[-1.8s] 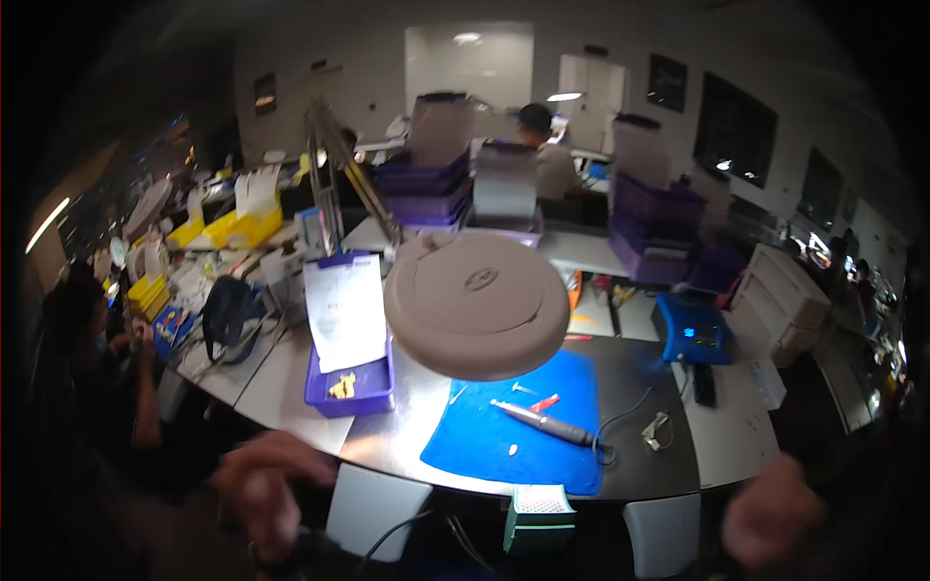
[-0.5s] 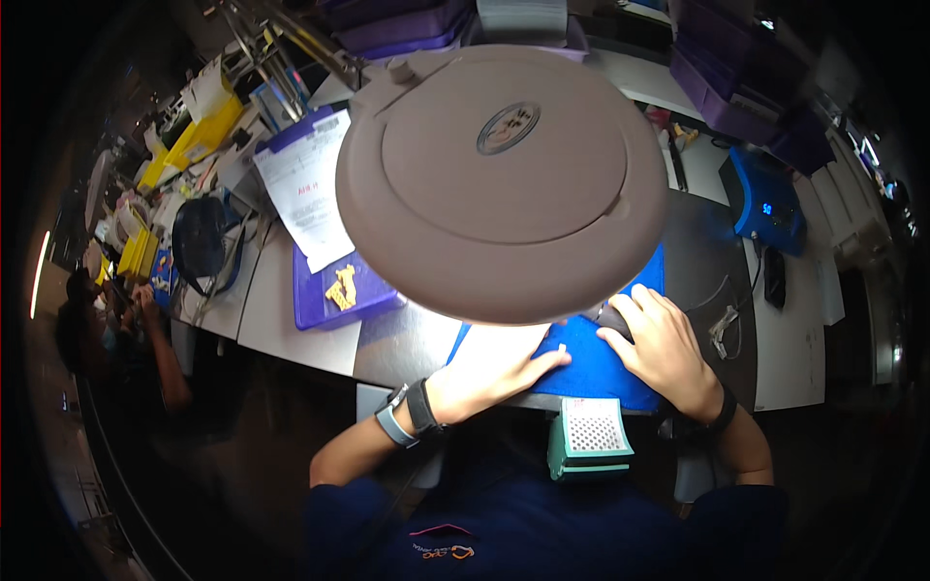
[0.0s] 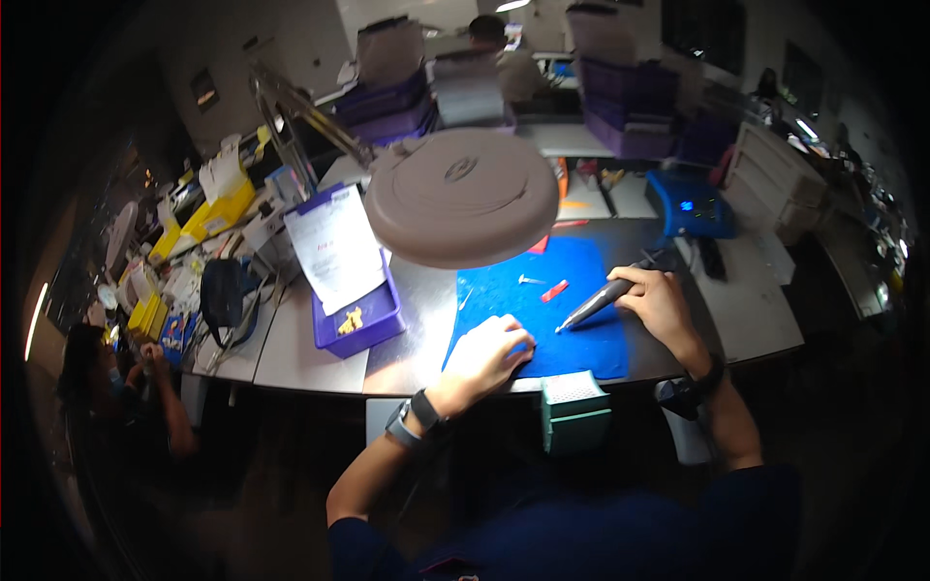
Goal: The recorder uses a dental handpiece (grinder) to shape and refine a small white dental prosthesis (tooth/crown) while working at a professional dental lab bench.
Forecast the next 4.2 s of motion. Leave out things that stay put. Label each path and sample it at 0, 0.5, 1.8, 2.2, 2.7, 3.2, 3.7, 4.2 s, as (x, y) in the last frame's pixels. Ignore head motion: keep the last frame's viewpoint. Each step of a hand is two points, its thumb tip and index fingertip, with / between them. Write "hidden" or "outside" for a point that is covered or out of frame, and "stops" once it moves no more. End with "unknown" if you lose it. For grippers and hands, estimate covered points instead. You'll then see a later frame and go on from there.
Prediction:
dark gray corded dental handpiece: (602, 299) (672, 284) (614, 311) (597, 305) (604, 320) (592, 307) (595, 307) (595, 317)
left hand: (531, 357)/(529, 348) (523, 369)/(528, 359) (552, 347)/(549, 330) (550, 348)/(548, 326) (543, 344)/(544, 326) (533, 341)/(528, 324) (543, 348)/(530, 331) (513, 444)/(517, 412)
right hand: (619, 298)/(617, 278) (663, 273)/(669, 276) (618, 322)/(593, 316) (604, 319)/(584, 319) (594, 319)/(576, 320) (588, 325)/(570, 325) (591, 324)/(571, 324) (610, 301)/(580, 306)

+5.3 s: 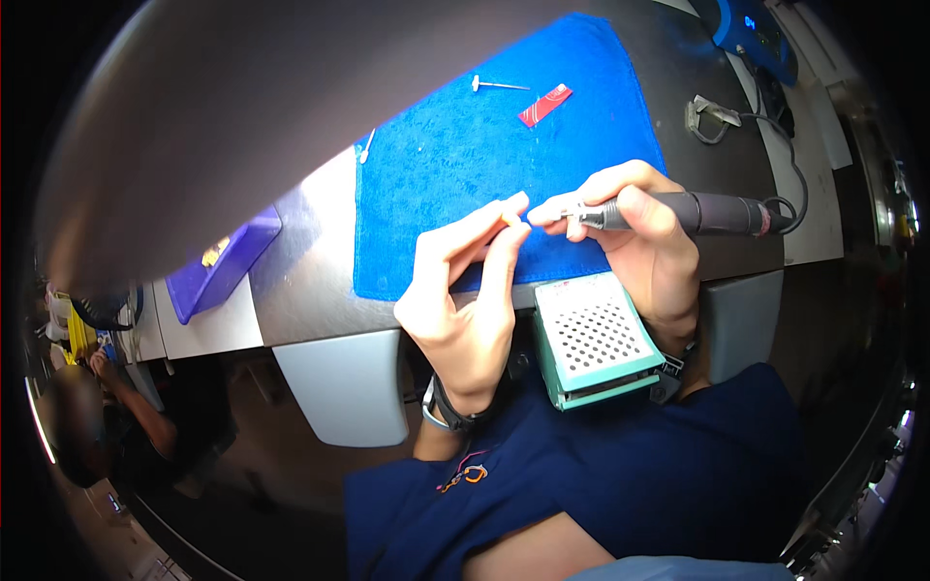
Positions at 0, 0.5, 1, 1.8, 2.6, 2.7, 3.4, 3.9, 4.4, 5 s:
dark gray corded dental handpiece: (680, 212) (673, 220) (665, 217) stops
small white dental crown: (513, 218) (525, 232) (528, 226) (532, 229) stops
left hand: (516, 232)/(493, 206) (526, 236)/(502, 213) (528, 235)/(509, 213) (530, 241)/(512, 219) unknown
right hand: (631, 195)/(588, 197) (621, 207)/(581, 208) (606, 205)/(571, 201) (604, 214)/(576, 209) (605, 216)/(579, 209) (605, 218)/(576, 208) (595, 218)/(573, 214) (609, 216)/(581, 212) (605, 218)/(577, 211) (601, 218)/(578, 216)

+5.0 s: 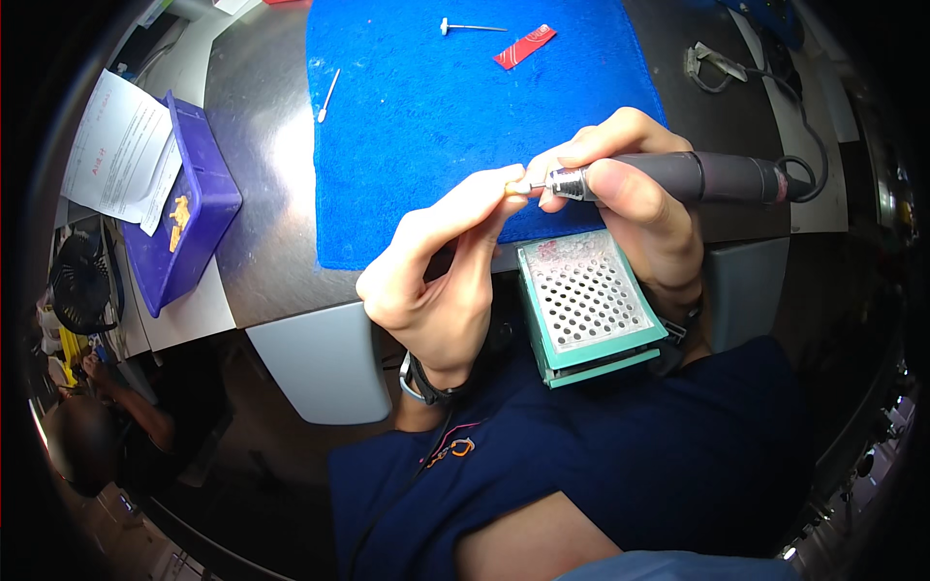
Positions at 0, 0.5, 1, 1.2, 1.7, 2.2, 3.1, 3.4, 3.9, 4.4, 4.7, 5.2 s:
dark gray corded dental handpiece: (668, 177) (668, 177) (668, 176) (670, 177) (673, 174) (670, 174) (672, 171) (670, 172) (670, 178) (690, 146) (707, 135) (653, 105)
small white dental crown: (514, 189) (513, 187) (513, 185) (513, 184) (517, 194) (516, 192) (508, 185) (511, 188) (512, 193) (474, 171) (479, 169) (489, 166)
right hand: (593, 169)/(565, 166) (590, 168)/(562, 166) (603, 170)/(567, 158) (603, 173)/(569, 159) (609, 165)/(574, 163) (599, 170)/(564, 160) (603, 162)/(564, 152) (602, 163)/(562, 153) (599, 174)/(565, 165) (616, 118)/(578, 116) (663, 113)/(627, 167) (626, 117)/(661, 147)

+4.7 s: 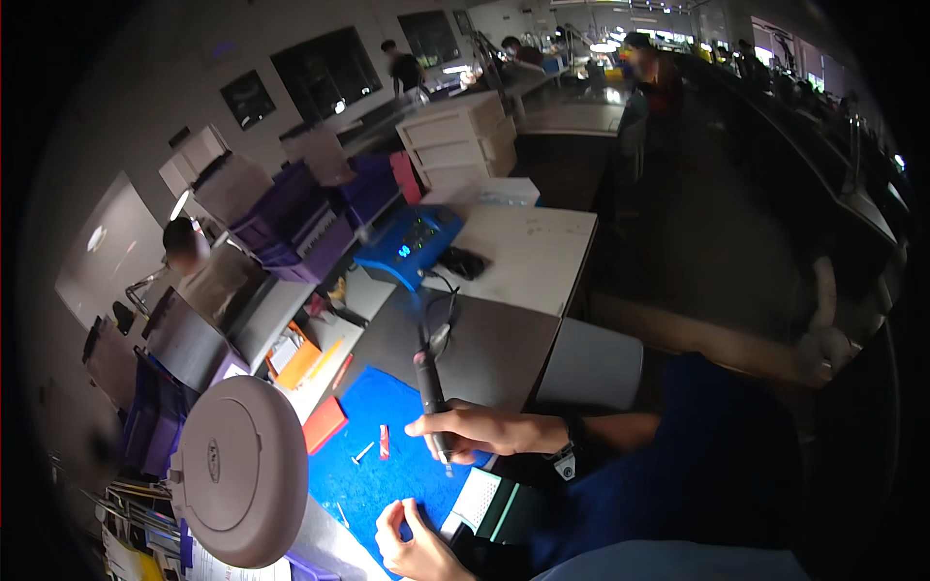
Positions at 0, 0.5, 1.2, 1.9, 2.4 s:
dark gray corded dental handpiece: (433, 404) (434, 404) (425, 438) stops
right hand: (411, 425)/(437, 447) (438, 418)/(470, 401) (484, 310)/(475, 286) (810, 306)/(786, 139) (765, 238)/(671, 39)

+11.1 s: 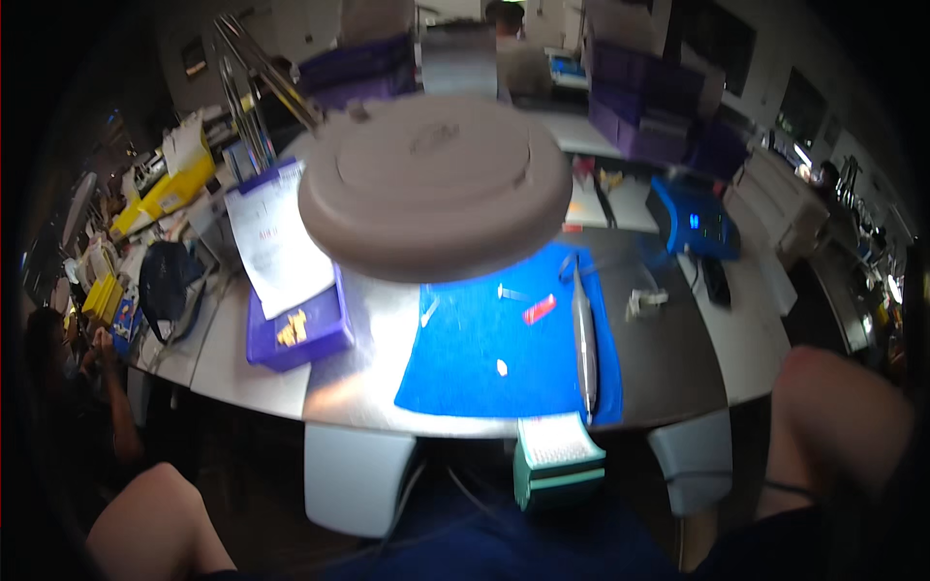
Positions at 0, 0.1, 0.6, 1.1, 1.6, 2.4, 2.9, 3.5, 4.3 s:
dark gray corded dental handpiece: (586, 346) (586, 346) (586, 346) (586, 346) (583, 352) (627, 358) (603, 365) (602, 371) (599, 371)
small white dental crown: (501, 367) (501, 367) (501, 367) (501, 367) (504, 366) (507, 365) (532, 377) stops

